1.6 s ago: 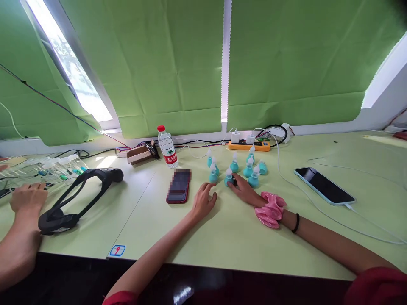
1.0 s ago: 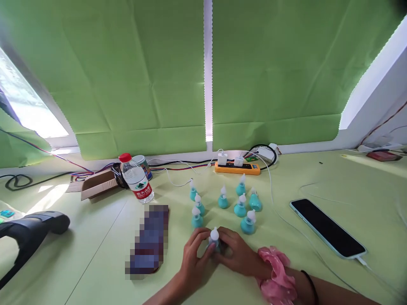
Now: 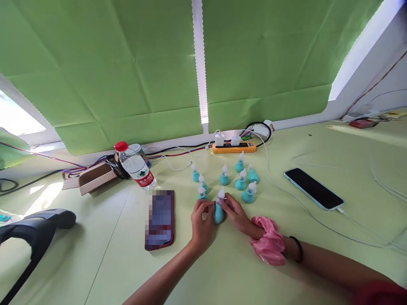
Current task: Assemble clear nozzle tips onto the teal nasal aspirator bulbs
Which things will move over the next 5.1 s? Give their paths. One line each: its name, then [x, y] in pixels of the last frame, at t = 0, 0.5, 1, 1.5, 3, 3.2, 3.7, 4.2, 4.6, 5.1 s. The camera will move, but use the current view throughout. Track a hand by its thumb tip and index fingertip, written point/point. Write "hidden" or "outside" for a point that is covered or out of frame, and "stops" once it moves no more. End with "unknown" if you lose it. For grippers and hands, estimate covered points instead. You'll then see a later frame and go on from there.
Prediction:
teal aspirator bulb: [219, 213] [228, 213] [228, 207] [226, 214] [228, 217] [228, 218] [227, 218] stops
clear nozzle tip: [221, 194] [211, 208] [220, 196] [217, 200] [216, 202] stops
left hand: [214, 206]/[216, 206] [208, 200]/[215, 208] [218, 211]/[222, 209] [214, 207]/[217, 205] [211, 207]/[213, 208] [214, 207]/[215, 207] stops
right hand: [220, 201]/[219, 202] [218, 215]/[216, 215] [224, 195]/[221, 198] [220, 203]/[218, 202] [219, 202]/[223, 206] [219, 202]/[222, 205] [219, 205]/[220, 207] [217, 208]/[220, 209] [219, 203]/[220, 206] [219, 204]/[222, 208]

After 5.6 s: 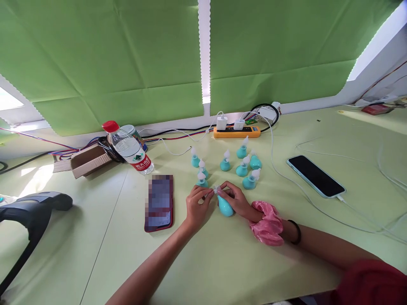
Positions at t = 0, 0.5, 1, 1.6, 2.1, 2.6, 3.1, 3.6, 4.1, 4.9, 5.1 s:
teal aspirator bulb: [225, 206] [226, 208] [225, 201] [224, 208] [234, 184] [226, 183] [224, 178] stops
teal aspirator bulb: [202, 182] [202, 182] [202, 182] [202, 182] [202, 182] [202, 182] [202, 182] [195, 174] [204, 185] [229, 204] [229, 203]
clear nozzle tip: [201, 175] [201, 175] [201, 175] [201, 175] [201, 175] [201, 175] [201, 175] [193, 162] [198, 169] [213, 195] [211, 194]
left hand: [213, 193]/[215, 194] [212, 196]/[216, 200] [211, 195]/[212, 198] [220, 199]/[209, 213] [200, 184]/[201, 190] [211, 198]/[217, 191] [213, 200]/[218, 190] [200, 183]/[202, 172] [209, 194]/[208, 191] [209, 186]/[209, 199] [208, 185]/[207, 198]
right hand: [219, 192]/[221, 193] [217, 193]/[222, 196] [220, 190]/[221, 189] [213, 215]/[216, 209] [230, 189]/[231, 182] [224, 186]/[223, 178] [224, 184]/[226, 171] [221, 201]/[219, 197] [223, 202]/[219, 188] [221, 206]/[218, 196] [221, 205]/[218, 196]

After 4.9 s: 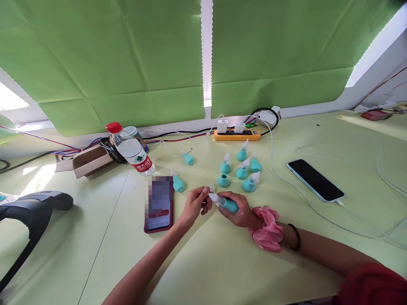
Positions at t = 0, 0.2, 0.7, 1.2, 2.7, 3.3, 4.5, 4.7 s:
teal aspirator bulb: [230, 205] [229, 204] [228, 199] [225, 202] [228, 201] [225, 218] [221, 193] [220, 190]
teal aspirator bulb: [179, 184] [179, 184] [179, 184] [179, 184] [179, 184] [179, 184] [199, 181] [203, 180]
clear nozzle tip: [173, 174] [173, 174] [173, 174] [173, 174] [173, 174] [173, 174] [197, 168] [202, 167]
left hand: [210, 187]/[210, 200] [209, 187]/[207, 200] [210, 194]/[209, 189] [217, 195]/[218, 196] [208, 192]/[210, 197] [218, 198]/[208, 215] [185, 188]/[189, 186] [204, 195]/[210, 189]
right hand: [221, 208]/[218, 198] [221, 207]/[218, 198] [222, 197]/[220, 188] [222, 198]/[217, 190] [217, 205]/[219, 201] [217, 223]/[220, 223] [223, 194]/[219, 189] [227, 196]/[227, 182]

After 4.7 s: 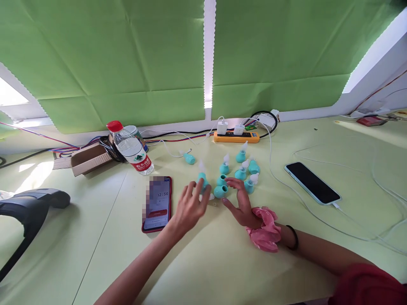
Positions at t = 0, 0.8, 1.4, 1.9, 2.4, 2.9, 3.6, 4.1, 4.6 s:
teal aspirator bulb: [202, 180] [200, 172] [234, 199] [257, 168] [234, 166] [240, 183] [238, 184] [234, 182] [235, 174]
clear nozzle tip: [202, 167] [203, 119] [203, 199] hidden hidden hidden hidden hidden hidden
left hand: [202, 195]/[209, 189] [279, 230]/[275, 204] [206, 207]/[212, 191] [209, 166]/[203, 176] [215, 169]/[215, 167] [217, 187]/[223, 179] [211, 185]/[219, 179] [208, 188]/[209, 184] [211, 177]/[215, 177]
right hand: [225, 197]/[226, 183] [198, 126]/[186, 147] [220, 204]/[226, 204] [235, 180]/[239, 169] [220, 170]/[223, 160] [221, 188]/[224, 180] [222, 184]/[230, 181] [220, 184]/[226, 180] [218, 178]/[227, 173]

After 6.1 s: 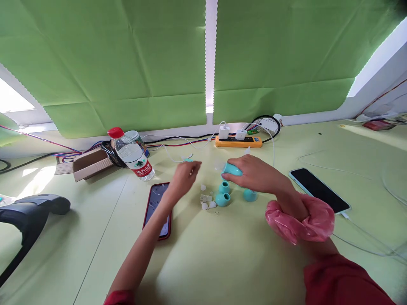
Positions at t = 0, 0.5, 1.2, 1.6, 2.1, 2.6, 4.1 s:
teal aspirator bulb: [233, 170] [217, 186] [215, 180] stops
teal aspirator bulb: [190, 163] [190, 163] [190, 163] [190, 163] [200, 173] [213, 185] [231, 212]
clear nozzle tip: hidden hidden hidden hidden hidden [213, 155] [217, 195]
left hand: [200, 170]/[204, 173] [205, 165]/[197, 184] [198, 187]/[197, 183] [180, 203]/[188, 191] [191, 172]/[201, 166] [212, 198]/[223, 195] [218, 203]/[217, 204]
right hand: [223, 175]/[236, 178] [210, 196]/[217, 195] [216, 180]/[210, 176] [216, 178]/[212, 170] [224, 160]/[224, 155] [217, 179]/[210, 176] [224, 209]/[220, 204]

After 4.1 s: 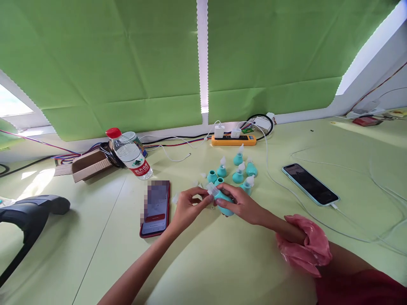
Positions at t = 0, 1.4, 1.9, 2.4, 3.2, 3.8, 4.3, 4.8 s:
teal aspirator bulb: [224, 203] [227, 206] [230, 196] [231, 194] [222, 219] [235, 201] [232, 188] [231, 188]
clear nozzle tip: [211, 189] [207, 194] [207, 198] hidden hidden hidden hidden hidden
left hand: [211, 195]/[211, 197] [208, 197]/[205, 202] [207, 192]/[207, 198] [208, 191]/[207, 200] [218, 204]/[204, 221] [206, 197]/[206, 186] [208, 200]/[209, 185] [204, 197]/[205, 184]
right hand: [216, 201]/[214, 197] [219, 194]/[215, 199] [223, 184]/[220, 191] [223, 183]/[218, 189] [213, 229]/[220, 231] [235, 204]/[232, 203] [231, 181]/[229, 179] [254, 188]/[253, 189]

